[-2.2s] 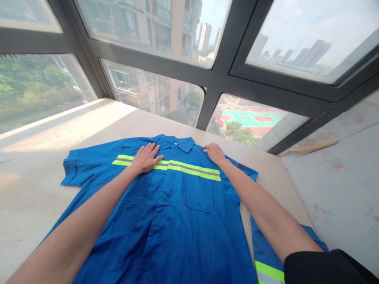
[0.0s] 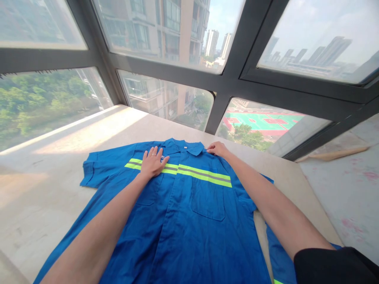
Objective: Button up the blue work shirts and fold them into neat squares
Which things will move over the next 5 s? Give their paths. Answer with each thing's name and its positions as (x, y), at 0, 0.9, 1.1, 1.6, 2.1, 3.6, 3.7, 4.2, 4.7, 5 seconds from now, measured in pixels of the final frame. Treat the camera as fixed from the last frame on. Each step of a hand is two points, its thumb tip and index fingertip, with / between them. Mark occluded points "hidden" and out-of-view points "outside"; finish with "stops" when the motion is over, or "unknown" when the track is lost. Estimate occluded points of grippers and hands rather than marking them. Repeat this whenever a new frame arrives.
blue short-sleeved work shirt with reflective stripes: (169, 213) (169, 214) (169, 214) (164, 208) (157, 202) (158, 213) (157, 214) (158, 213) (158, 211) (157, 205)
left hand: (168, 157)/(162, 149) (168, 157)/(162, 149) (167, 157)/(162, 148) (166, 153)/(160, 145) (163, 148)/(159, 142) (195, 184)/(188, 169) (195, 185)/(187, 170) (195, 186)/(186, 171) (213, 167)/(206, 160) (221, 153)/(216, 154)
right hand: (208, 151)/(207, 151) (211, 147)/(210, 150) (212, 149)/(213, 149) (238, 163)/(243, 164) (244, 169)/(250, 169) (263, 185)/(260, 180) (257, 176)/(257, 176) (251, 170)/(252, 172) (251, 177)/(251, 174) (250, 186)/(253, 185)

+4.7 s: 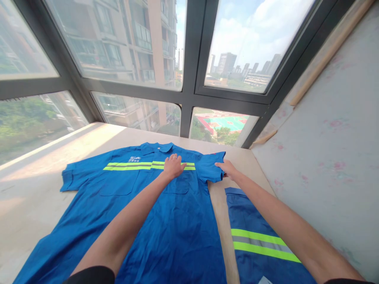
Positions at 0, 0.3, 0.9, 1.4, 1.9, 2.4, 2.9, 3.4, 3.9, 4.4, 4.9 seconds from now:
left hand: (185, 163)/(180, 159) (191, 151)/(190, 153) (187, 152)/(187, 153) (187, 145)/(187, 146) (194, 156)/(188, 149) (197, 184)/(190, 172) (168, 163)/(173, 164) (173, 170)/(166, 161) (199, 160)/(199, 156) (197, 157)/(193, 151) (195, 157)/(192, 151)
right hand: (215, 165)/(215, 163) (216, 172)/(218, 171) (219, 166)/(221, 167) (219, 168)/(221, 167) (221, 167)/(222, 166) (213, 153)/(216, 150) (179, 183)/(174, 170) (200, 186)/(198, 183) (201, 188)/(203, 191) (206, 190)/(209, 195) (188, 203)/(191, 185)

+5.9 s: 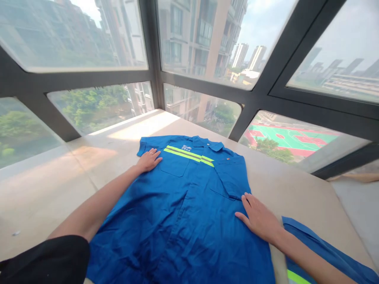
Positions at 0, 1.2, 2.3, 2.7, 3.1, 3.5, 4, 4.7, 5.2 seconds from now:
blue short-sleeved work shirt with reflective stripes: (185, 197) (193, 198) (193, 198) (195, 200) (195, 198) (194, 195) (197, 195) stops
left hand: (161, 158)/(160, 152) (146, 145)/(141, 148) (158, 164)/(160, 152) (154, 165)/(152, 161) (152, 165)/(152, 160) (151, 164)/(148, 171) (145, 171)/(144, 166) (146, 176)/(142, 178) (148, 176)/(149, 173)
right hand: (235, 213)/(240, 198) (157, 163)/(163, 154) (169, 147)/(172, 147) (177, 149)/(180, 147) (177, 156)/(180, 152) (176, 140)/(172, 132) (176, 141)/(175, 141) stops

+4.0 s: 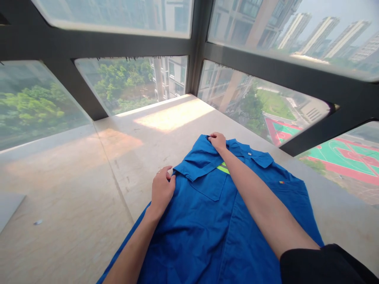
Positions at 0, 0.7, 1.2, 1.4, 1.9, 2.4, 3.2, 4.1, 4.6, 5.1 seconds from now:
blue short-sleeved work shirt with reflective stripes: (230, 217) (229, 220) (229, 220) (229, 220) (228, 221) (225, 217) (227, 213) (227, 214) (223, 212) (223, 220)
left hand: (173, 174)/(172, 166) (174, 182)/(170, 184) (177, 184)/(177, 178) (179, 180)/(178, 184) (164, 175)/(163, 176) (208, 151)/(201, 139) (203, 151)/(205, 154) (209, 159)/(202, 145) (206, 184)/(199, 167) (178, 174)/(180, 168)
right hand: (209, 138)/(207, 138) (210, 139)/(208, 137) (211, 138)/(208, 137) (211, 138)/(208, 137) (211, 138)/(209, 137) (210, 139)/(209, 135) (208, 141)/(203, 139) (211, 141)/(205, 136) (211, 141)/(205, 135) (194, 173)/(184, 167)

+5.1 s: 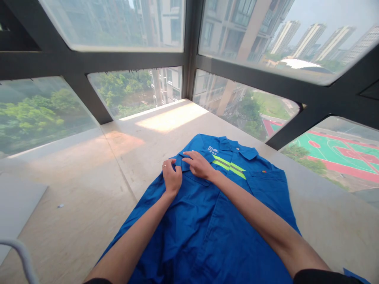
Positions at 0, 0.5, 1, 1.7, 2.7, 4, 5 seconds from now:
blue short-sleeved work shirt with reflective stripes: (214, 205) (211, 211) (210, 211) (211, 210) (212, 210) (210, 212) (213, 213)
left hand: (175, 166)/(177, 161) (174, 178)/(177, 170) (173, 163)/(175, 162) (173, 169)/(173, 173) (172, 167)/(175, 168) (162, 186)/(150, 195) (151, 190)/(147, 194)
right hand: (189, 166)/(180, 161) (188, 169)/(187, 171) (190, 157)/(183, 150) (188, 149)/(189, 142) (188, 148)/(190, 141) unknown

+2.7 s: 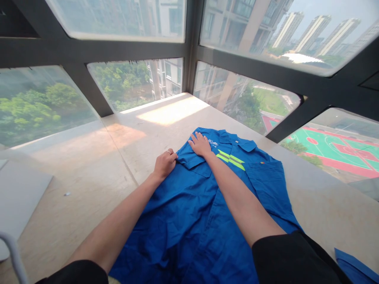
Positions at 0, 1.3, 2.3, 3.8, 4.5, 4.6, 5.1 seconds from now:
blue short-sleeved work shirt with reflective stripes: (213, 199) (211, 198) (213, 200) (224, 234) (229, 226) (229, 225) (227, 228)
left hand: (174, 158)/(176, 160) (166, 175)/(153, 184) (154, 179)/(150, 183) (141, 235)/(139, 225) unknown

